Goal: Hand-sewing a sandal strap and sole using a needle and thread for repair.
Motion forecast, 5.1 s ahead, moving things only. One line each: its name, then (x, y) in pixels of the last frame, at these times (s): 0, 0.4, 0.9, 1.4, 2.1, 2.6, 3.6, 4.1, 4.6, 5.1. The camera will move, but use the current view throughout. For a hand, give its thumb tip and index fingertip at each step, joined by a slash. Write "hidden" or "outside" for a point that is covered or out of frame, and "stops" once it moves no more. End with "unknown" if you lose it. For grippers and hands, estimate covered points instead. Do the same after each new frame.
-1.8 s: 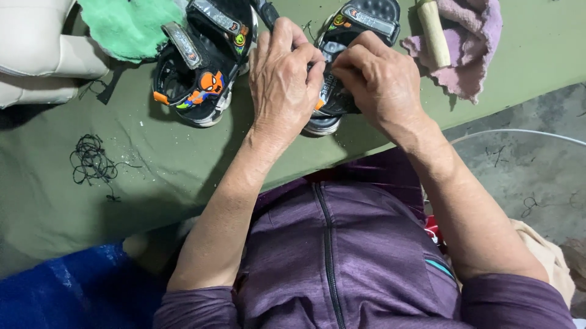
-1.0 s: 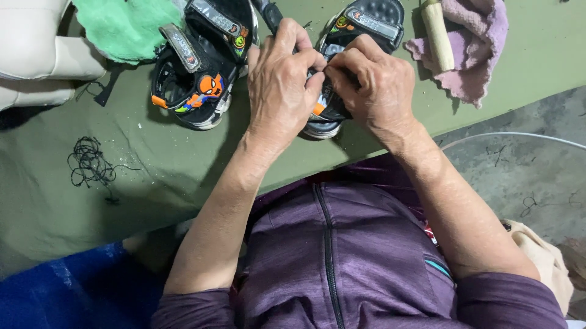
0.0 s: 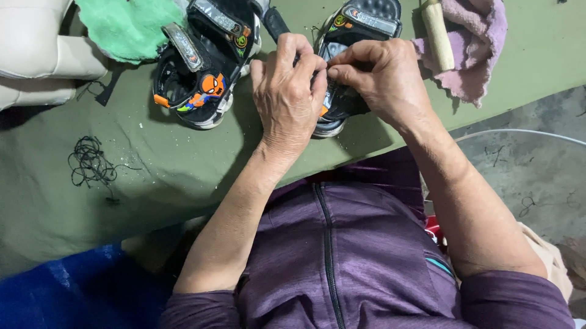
black Spider-Man child's sandal: (348, 60) (349, 61) (348, 61) (343, 63) (351, 66) (338, 98) (336, 112) (327, 103) (320, 109) (322, 114)
left hand: (318, 65)/(318, 69) (314, 70)/(319, 75) (313, 72)/(317, 76) (312, 73)/(318, 74) (311, 81)/(298, 84) (319, 109)/(317, 110) (301, 83)/(302, 83) (292, 88)/(292, 80) (288, 96)/(289, 88) (295, 103)/(296, 88)
right hand: (329, 71)/(329, 67) (338, 67)/(343, 69) (327, 77)/(321, 51) (342, 74)/(350, 79) (449, 46)/(455, 52) (342, 51)/(343, 41) (308, 55)/(318, 60) (325, 110)/(344, 88) (326, 100)/(338, 93) (321, 107)/(340, 94)

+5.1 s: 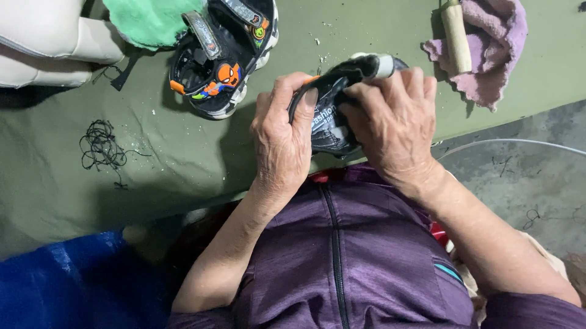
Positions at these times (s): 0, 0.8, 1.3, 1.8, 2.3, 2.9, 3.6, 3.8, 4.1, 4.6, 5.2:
black Spider-Man child's sandal: (337, 108) (337, 108) (341, 89) (342, 95) (347, 98) (357, 114) (352, 133) (351, 133) (350, 131) (356, 153) (362, 172)
black sewing thread: hidden hidden (363, 112) (366, 106) (308, 68) (333, 78) (335, 88) (336, 91) (349, 89) (351, 104) hidden
left hand: (312, 94)/(312, 80) (315, 93)/(315, 84) (297, 81)/(296, 69) (300, 86)/(300, 76) (297, 97)/(300, 99) (320, 114)/(332, 116) (327, 121)/(337, 125) (332, 123)/(339, 125) (328, 120)/(339, 120) (332, 126)/(334, 119) (353, 120)/(338, 132)
right hand: (336, 101)/(355, 89) (339, 95)/(344, 97) (392, 120)/(404, 115) (389, 105)/(386, 118) (339, 147)/(341, 145) (400, 193)/(407, 207) (368, 55)/(370, 63) (336, 114)/(338, 87) (353, 76)/(360, 77) (347, 82)/(356, 89) (365, 136)/(332, 122)

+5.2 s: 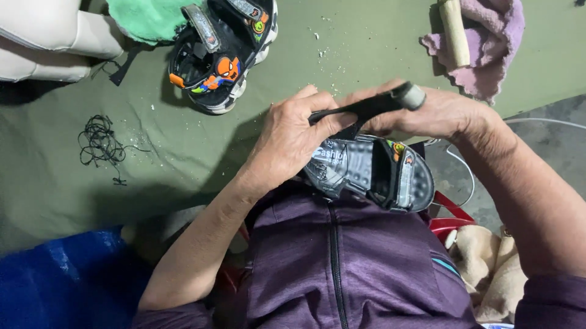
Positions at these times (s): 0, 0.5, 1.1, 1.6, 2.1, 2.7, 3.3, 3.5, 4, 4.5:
black Spider-Man child's sandal: (362, 167) (370, 170) (367, 145) (358, 130) (347, 123) (347, 123) (359, 101) stops
wooden-handled sewing awl: (454, 32) (454, 32) (454, 32) (454, 32) (454, 32) (454, 32) (454, 32) (454, 32) (454, 32) (454, 18)
black sewing thread: hidden hidden hidden (363, 85) (329, 73) (315, 47) (322, 53) (331, 39) (304, 50) (304, 50)
left hand: (353, 114)/(338, 127) (345, 124)/(336, 137) (330, 101)/(325, 111) (341, 138)/(343, 114) (329, 73)/(336, 68) (330, 70)/(328, 78) (322, 59)/(326, 61) (323, 61)/(326, 62) (296, 68)/(262, 11) (325, 100)/(324, 91)
right hand: (365, 131)/(332, 117) (373, 117)/(360, 115) (356, 73)/(354, 85) (370, 46)/(376, 63) (325, 26)/(331, 45) (394, 132)/(380, 124) (350, 111)/(359, 118) (351, 105)/(359, 113) (373, 87)/(362, 95) (437, 46)/(429, 66)

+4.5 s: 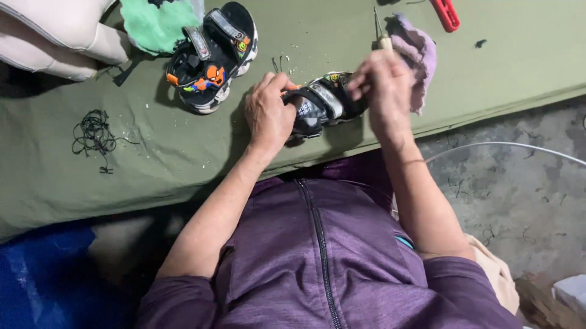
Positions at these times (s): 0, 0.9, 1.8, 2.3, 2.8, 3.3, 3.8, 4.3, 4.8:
black Spider-Man child's sandal: (320, 104) (321, 88) (318, 85) (322, 89) (321, 87) (322, 77) (322, 73) (323, 74) (326, 90)
wooden-handled sewing awl: (385, 46) (354, 127) (339, 116) hidden hidden hidden hidden hidden (328, 122)
black sewing thread: (277, 64) (277, 64) (277, 64) (277, 64) (277, 64) (277, 64) (277, 64) (277, 64) (297, 77)
left hand: (294, 102)/(292, 93) (299, 73)/(286, 85) (301, 74)/(286, 82) (303, 99)/(289, 87) (298, 107)/(293, 83) (292, 89)/(294, 78) (292, 84)/(296, 77) (287, 90)/(294, 76) (295, 96)/(305, 92)
right hand: (368, 58)/(363, 71) (348, 133)/(344, 112) (334, 116)/(327, 100) (334, 109)/(330, 109) (333, 116)/(332, 119) (338, 114)/(332, 121) (327, 105)/(322, 94) (319, 108)/(321, 100) (366, 123)/(365, 125)

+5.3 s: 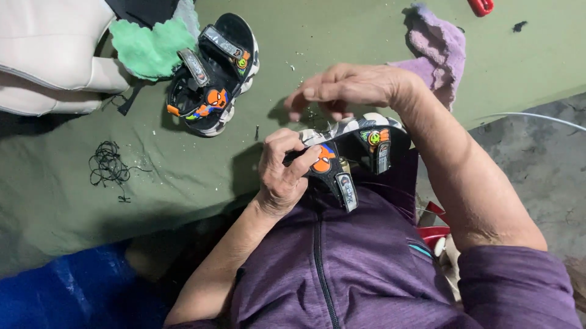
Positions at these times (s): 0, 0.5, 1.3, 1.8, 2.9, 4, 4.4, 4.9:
black Spider-Man child's sandal: (348, 148) (342, 153) (334, 144) (341, 153) (324, 159) (325, 112) stops
wooden-handled sewing awl: (345, 165) (339, 169) (333, 160) hidden hidden (325, 134) stops
black sewing thread: (316, 115) (330, 117) (322, 116) (318, 123) hidden (297, 101) stops
left hand: (304, 145)/(319, 146) (293, 152)/(314, 151) (293, 146)/(307, 150) (310, 147)/(318, 154) (305, 142)/(308, 139) (291, 117)/(300, 110) (295, 113)/(303, 112) (292, 119)/(303, 116)
right hand: (305, 96)/(286, 110) (333, 109)/(335, 111) (326, 103)/(334, 105) (308, 120)/(314, 116) (306, 134)/(321, 130) (333, 153)/(329, 127) (335, 151)/(328, 129) (315, 150)/(317, 118)

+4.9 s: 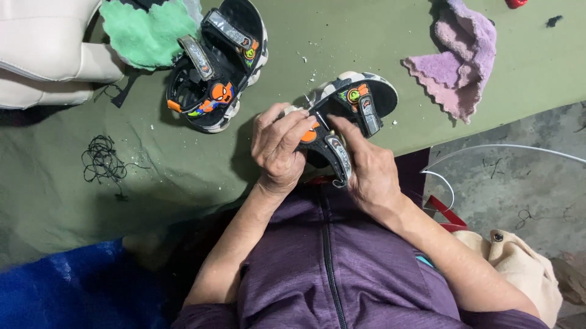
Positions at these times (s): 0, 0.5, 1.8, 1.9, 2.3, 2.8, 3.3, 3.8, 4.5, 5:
wooden-handled sewing awl: (337, 137) (332, 132) hidden hidden (350, 139) (345, 137) (341, 134) (356, 149) (362, 152) (358, 143)
black sewing thread: (308, 101) (309, 102) hidden hidden hidden hidden hidden hidden (295, 84) (305, 93)
left hand: (304, 121)/(316, 118) (312, 126)/(318, 120) (300, 105)/(308, 100) (296, 104)/(303, 97) (298, 106)/(304, 90) (297, 109)/(302, 92) (297, 110)/(302, 93) (299, 108)/(305, 93) (304, 108)/(306, 95) (310, 120)/(302, 87)
right hand: (326, 154)/(330, 119) (338, 164)/(332, 126) (343, 150)/(335, 124) (344, 150)/(337, 123) (345, 128)/(339, 139) (349, 142)/(343, 131) (346, 147)/(344, 137) (356, 136)/(343, 137) (359, 140)/(355, 149) (358, 146)/(368, 134)

